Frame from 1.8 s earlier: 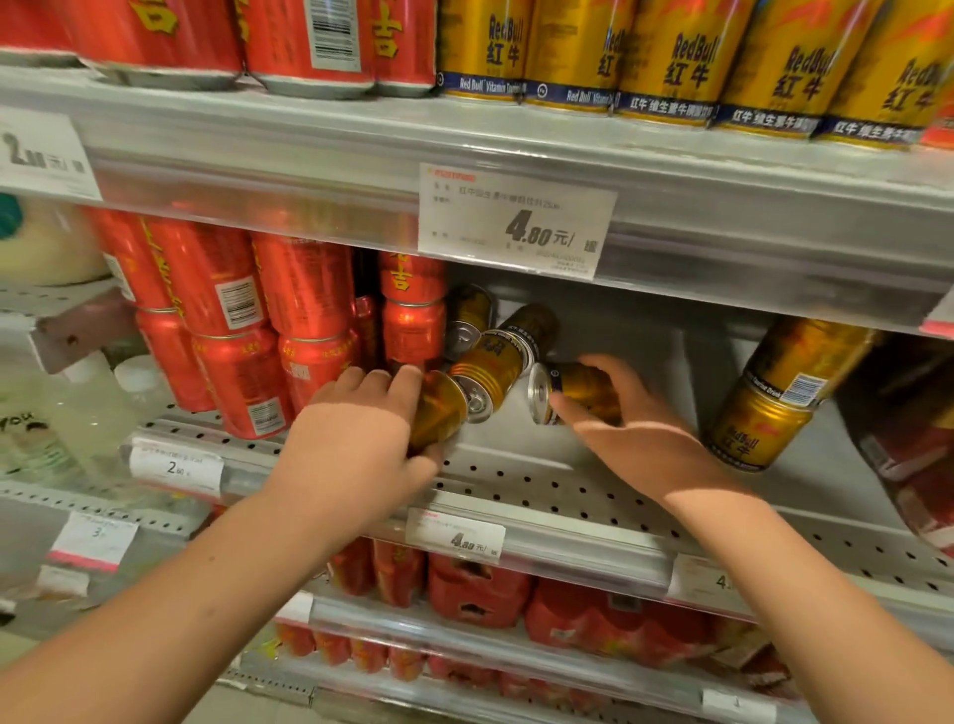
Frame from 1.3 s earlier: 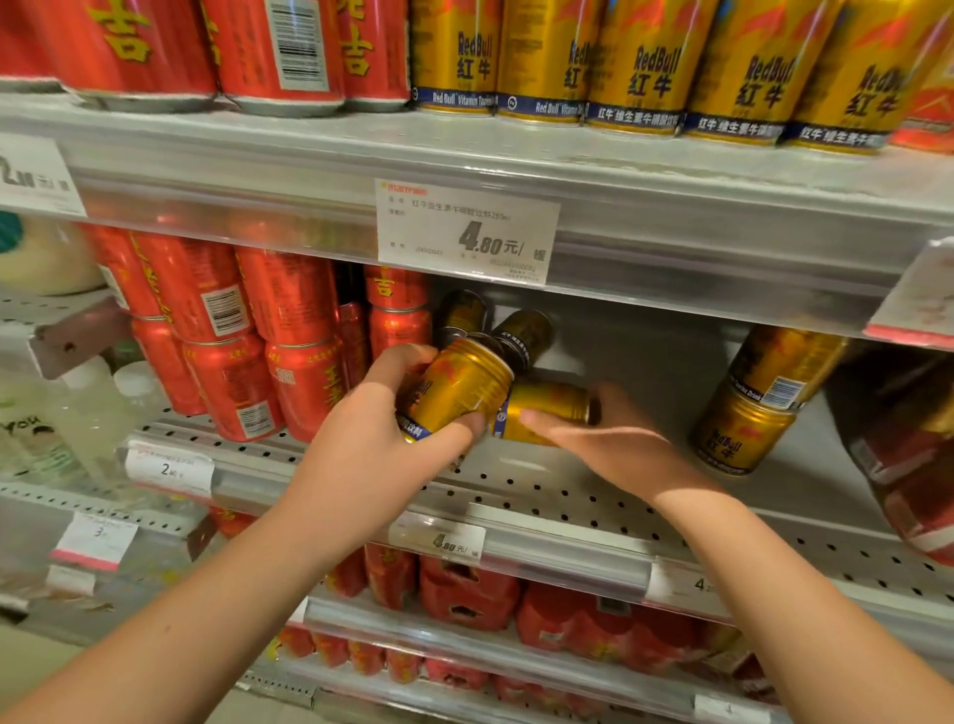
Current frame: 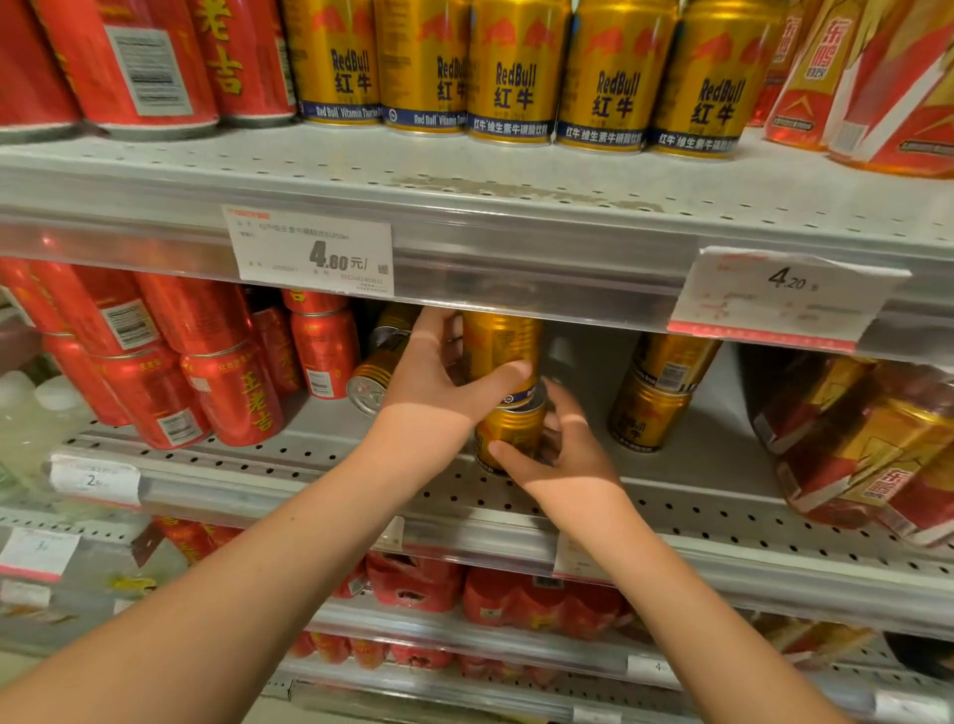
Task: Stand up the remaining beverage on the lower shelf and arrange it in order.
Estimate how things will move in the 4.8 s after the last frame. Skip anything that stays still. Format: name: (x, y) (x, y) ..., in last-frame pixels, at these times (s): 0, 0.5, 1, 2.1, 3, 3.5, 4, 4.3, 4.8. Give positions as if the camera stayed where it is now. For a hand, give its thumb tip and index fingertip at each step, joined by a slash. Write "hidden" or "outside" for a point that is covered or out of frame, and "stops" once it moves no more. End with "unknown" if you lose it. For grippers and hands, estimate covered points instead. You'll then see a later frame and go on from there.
gold Red Bull can: (502, 358) (530, 350) hidden (536, 324) stops
gold Red Bull can: (511, 434) (526, 417) (533, 365) stops
gold Red Bull can: (379, 373) (379, 373) (403, 357) (363, 390) (413, 355) (475, 349) (506, 353) (522, 357) (546, 348)
gold Red Bull can: (443, 338) (443, 338) (443, 338) (433, 392) (473, 417) (482, 419) (509, 420) (513, 421) (531, 421)
left hand: (525, 367)/(485, 308) (547, 380)/(517, 325) (396, 409)/(396, 369) (369, 399)/(348, 362) (420, 354)/(385, 297) (491, 312)/(473, 278) (535, 313)/(529, 289) (562, 331)/(540, 324) (475, 295)/(486, 307)
right hand: (489, 446)/(534, 377) (503, 421)/(527, 387) (532, 390)/(568, 364) (417, 375)/(438, 385) (448, 453)/(481, 365) (457, 446)/(498, 371) (486, 442)/(514, 376) (491, 442)/(522, 375) (508, 437)/(543, 369)

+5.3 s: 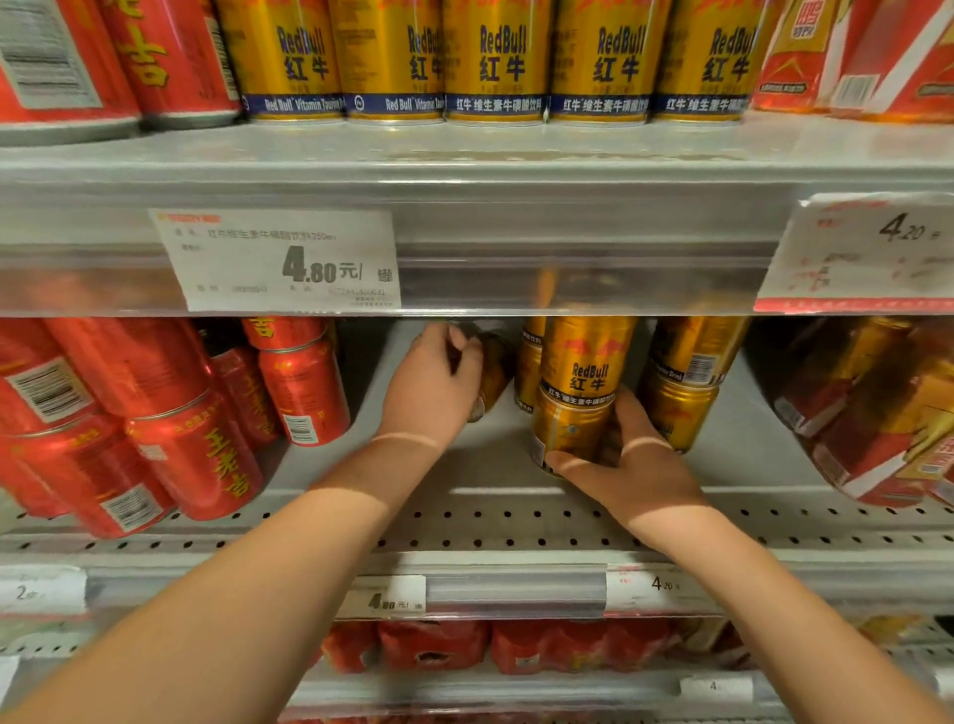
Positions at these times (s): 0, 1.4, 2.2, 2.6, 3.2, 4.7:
gold Red Bull can: (584, 360) (585, 373) (559, 374) (516, 382) (502, 375) (396, 342)
gold Red Bull can: (568, 434) (568, 446) (550, 446) (508, 453) (494, 446) (415, 430)
gold Red Bull can: (487, 373) (464, 410) (466, 405) (413, 380) (414, 380) hidden
left hand: (479, 338)/(472, 343) (476, 408)/(421, 336) (485, 431)/(448, 371) (426, 390)/(393, 350) (427, 402)/(386, 361) (411, 378)/(382, 330)
right hand: (545, 452)/(590, 375) (545, 466)/(579, 400) (528, 462)/(562, 394) (481, 476)/(516, 403) (462, 466)/(506, 394) (375, 448)/(445, 416)

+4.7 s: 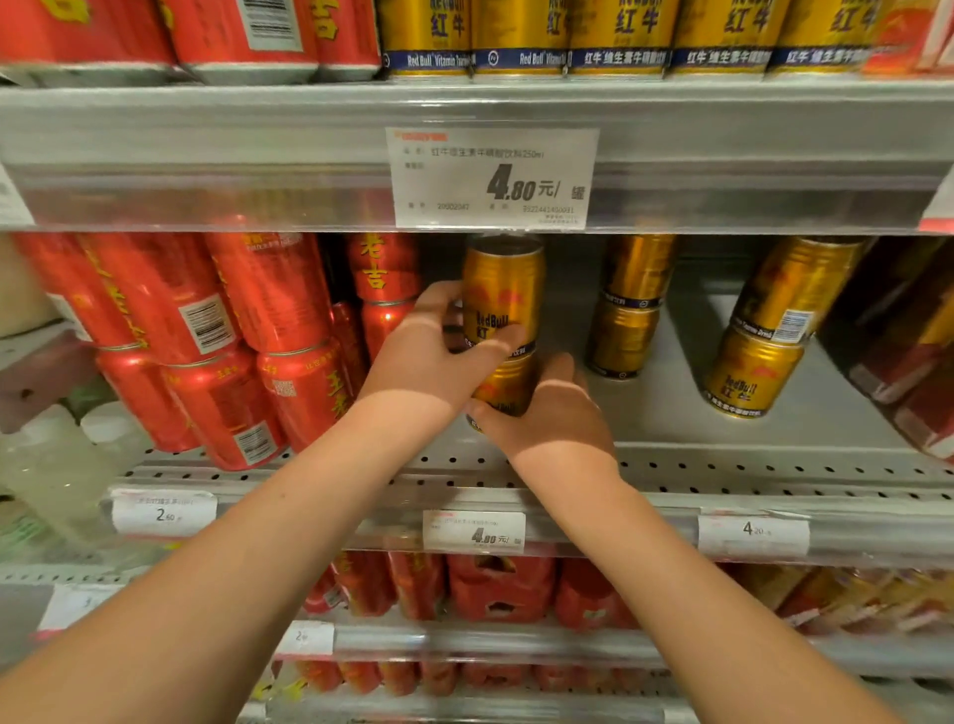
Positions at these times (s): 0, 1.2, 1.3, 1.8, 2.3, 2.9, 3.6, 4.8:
gold Red Bull can: (797, 288) (843, 295) (836, 299) (833, 309) (824, 307) (674, 314) (616, 303) (579, 281)
gold Red Bull can: (750, 373) (778, 375) (781, 380) (796, 391) (788, 393) (652, 411) (596, 403) hidden
left hand: (519, 329)/(484, 286) (823, 318)/(769, 278) (817, 322)/(764, 284) (776, 330)/(765, 282) (774, 313)/(755, 281) (686, 327)/(631, 288) (623, 284)/(594, 237) (654, 300)/(634, 338)
right hand: (470, 401)/(531, 374) (726, 384)/(746, 354) (735, 388)/(750, 357) (759, 406)/(757, 355) (746, 411)/(761, 371) (622, 421)/(641, 372) (576, 423)/(599, 360) (619, 353)/(675, 303)

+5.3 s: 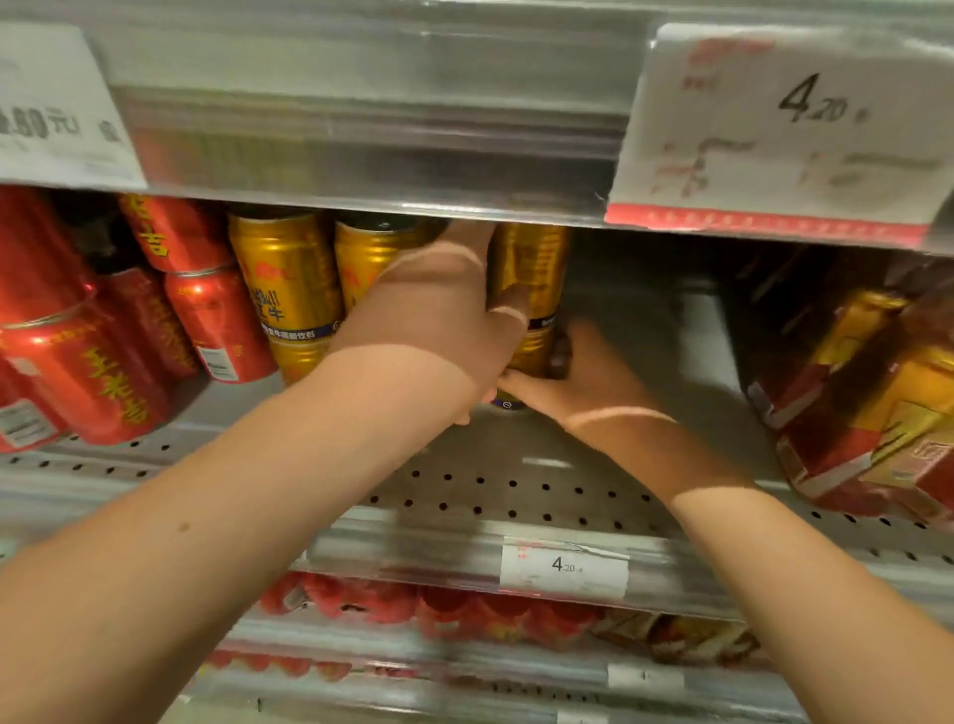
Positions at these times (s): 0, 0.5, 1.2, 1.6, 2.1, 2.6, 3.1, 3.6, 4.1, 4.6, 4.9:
gold Red Bull can: (529, 273) (563, 312) (537, 309) (490, 300) (477, 301) stops
gold Red Bull can: (525, 363) (556, 420) (528, 419) (486, 401) (495, 403) (504, 405) stops
shrink-wrapped pack of amber drink bottles: (887, 403) (887, 403) (887, 403) (887, 403) (887, 403) (887, 403) (887, 403) (887, 403) (952, 382) (864, 368) (823, 360)
left hand: (508, 284)/(489, 300) (650, 255)/(552, 238) (589, 261)/(552, 220) (515, 250)/(482, 228) (624, 368)/(609, 292) (676, 443)/(665, 411) outside outside outside/(840, 405) outside/(821, 401) outside/(828, 402)
right hand: (483, 374)/(519, 331) (538, 442)/(545, 382) (506, 441)/(523, 377) (464, 423)/(497, 367) (618, 468)/(606, 416) (816, 520)/(769, 473) outside outside outside outside outside

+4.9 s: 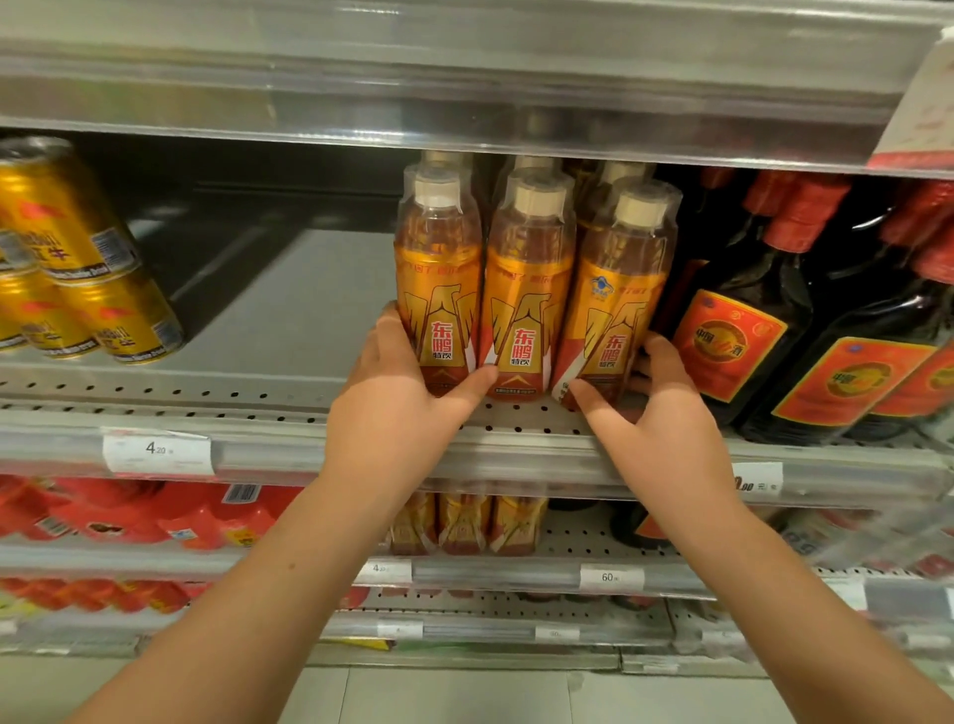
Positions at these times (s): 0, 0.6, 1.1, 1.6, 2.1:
shrink-wrapped pack of amber drink bottles: (526, 291) (523, 358) stops
left hand: (499, 364)/(413, 311) (440, 419)/(411, 432) (398, 31)/(431, 82) outside outside
right hand: (575, 381)/(630, 332) (591, 417)/(621, 372) (749, 152)/(719, 66) outside outside

